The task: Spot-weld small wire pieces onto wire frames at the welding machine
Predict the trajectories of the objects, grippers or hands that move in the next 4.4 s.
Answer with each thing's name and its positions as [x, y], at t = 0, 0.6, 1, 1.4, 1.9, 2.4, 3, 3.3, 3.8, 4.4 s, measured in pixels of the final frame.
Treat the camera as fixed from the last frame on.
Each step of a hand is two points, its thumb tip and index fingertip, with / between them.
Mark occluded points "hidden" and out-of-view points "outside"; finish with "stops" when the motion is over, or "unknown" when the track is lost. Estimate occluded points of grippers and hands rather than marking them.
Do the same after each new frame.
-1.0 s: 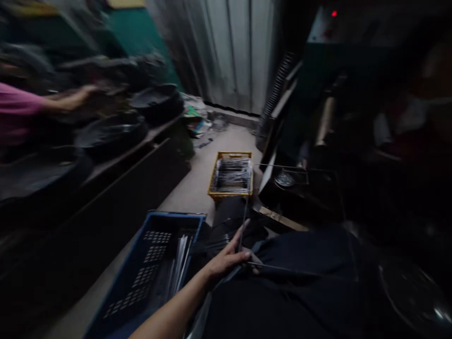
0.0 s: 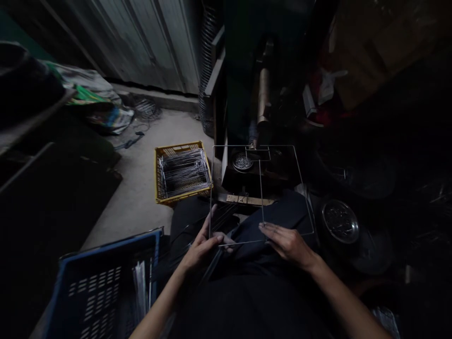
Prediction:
rectangular wire frame with crossbar: [259, 193] [257, 193] [256, 194] [256, 191] [256, 183] [256, 181] [252, 160] [251, 135] [250, 127] [249, 125]
left hand: [223, 235]/[213, 211] [220, 232]/[208, 211] [219, 230]/[207, 212] [219, 228]/[208, 207] [219, 218]/[211, 200] [218, 216]/[212, 198] [221, 194]/[211, 176] [222, 162]/[216, 147] [222, 155]/[215, 140] [222, 153]/[212, 139]
right hand: [269, 240]/[259, 227] [268, 239]/[258, 226] [269, 238]/[257, 225] [268, 234]/[257, 221] [266, 224]/[256, 212] [266, 222]/[256, 208] [263, 200]/[255, 187] [262, 169]/[260, 152] [265, 159]/[258, 147] [265, 156]/[259, 143]

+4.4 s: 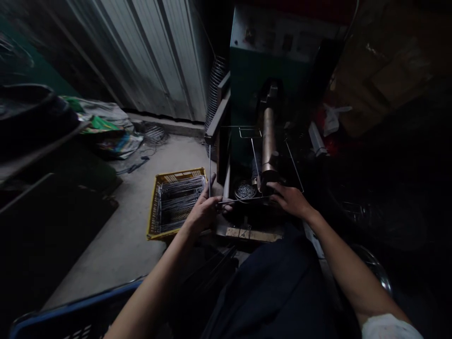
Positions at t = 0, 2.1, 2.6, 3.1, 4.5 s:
rectangular wire frame with crossbar: [254, 164] [259, 308] [263, 260] [266, 226] [238, 210]
right hand: [272, 196]/[265, 183] [318, 279]/[312, 286] [362, 256]/[361, 258] [357, 245]/[356, 247] [257, 199]/[261, 199]

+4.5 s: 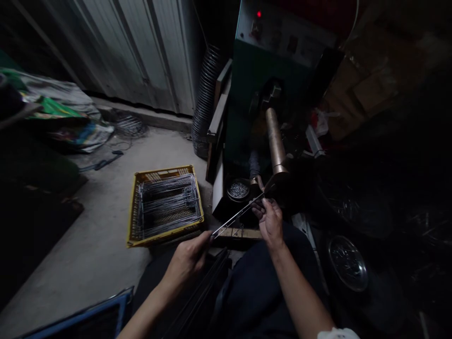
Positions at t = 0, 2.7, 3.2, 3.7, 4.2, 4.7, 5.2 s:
rectangular wire frame with crossbar: [244, 211] [245, 213] [243, 218] [258, 208] [263, 197] stops
left hand: [211, 242]/[217, 238] [216, 237]/[216, 233] [219, 239]/[218, 244] [244, 219]/[242, 222] [249, 210]/[247, 213] [249, 206]/[248, 209] [252, 207]/[251, 212]
right hand: [263, 199]/[265, 199] [340, 245]/[337, 244] [245, 221]/[244, 225] [262, 209]/[261, 213] [265, 200]/[264, 202] [266, 197]/[265, 197] [268, 196]/[266, 198]

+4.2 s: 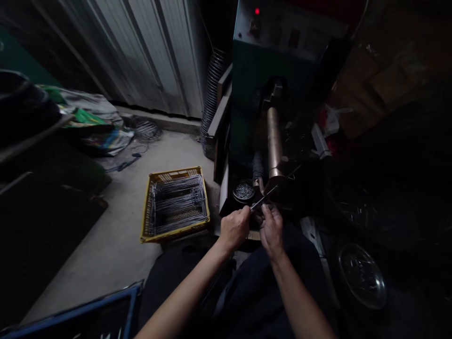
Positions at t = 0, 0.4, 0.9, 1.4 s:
left hand: [248, 213]/[247, 217] [249, 210]/[249, 212] [251, 210]/[250, 215] [254, 203]/[253, 207]
right hand: [264, 204]/[264, 206] [265, 201]/[265, 201] [267, 200]/[266, 202] [273, 195]/[271, 199]

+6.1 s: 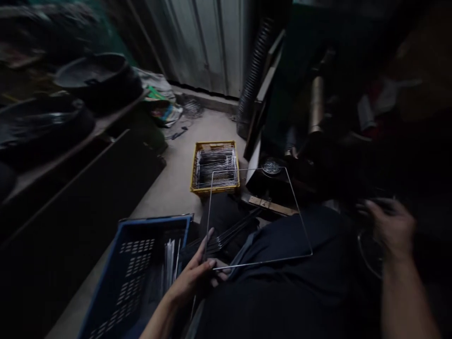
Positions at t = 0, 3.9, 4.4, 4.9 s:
plain rectangular wire frame: [254, 217] hidden [286, 224] [289, 226]
small U-shaped wire piece: hidden [363, 252] [357, 271] [305, 207]

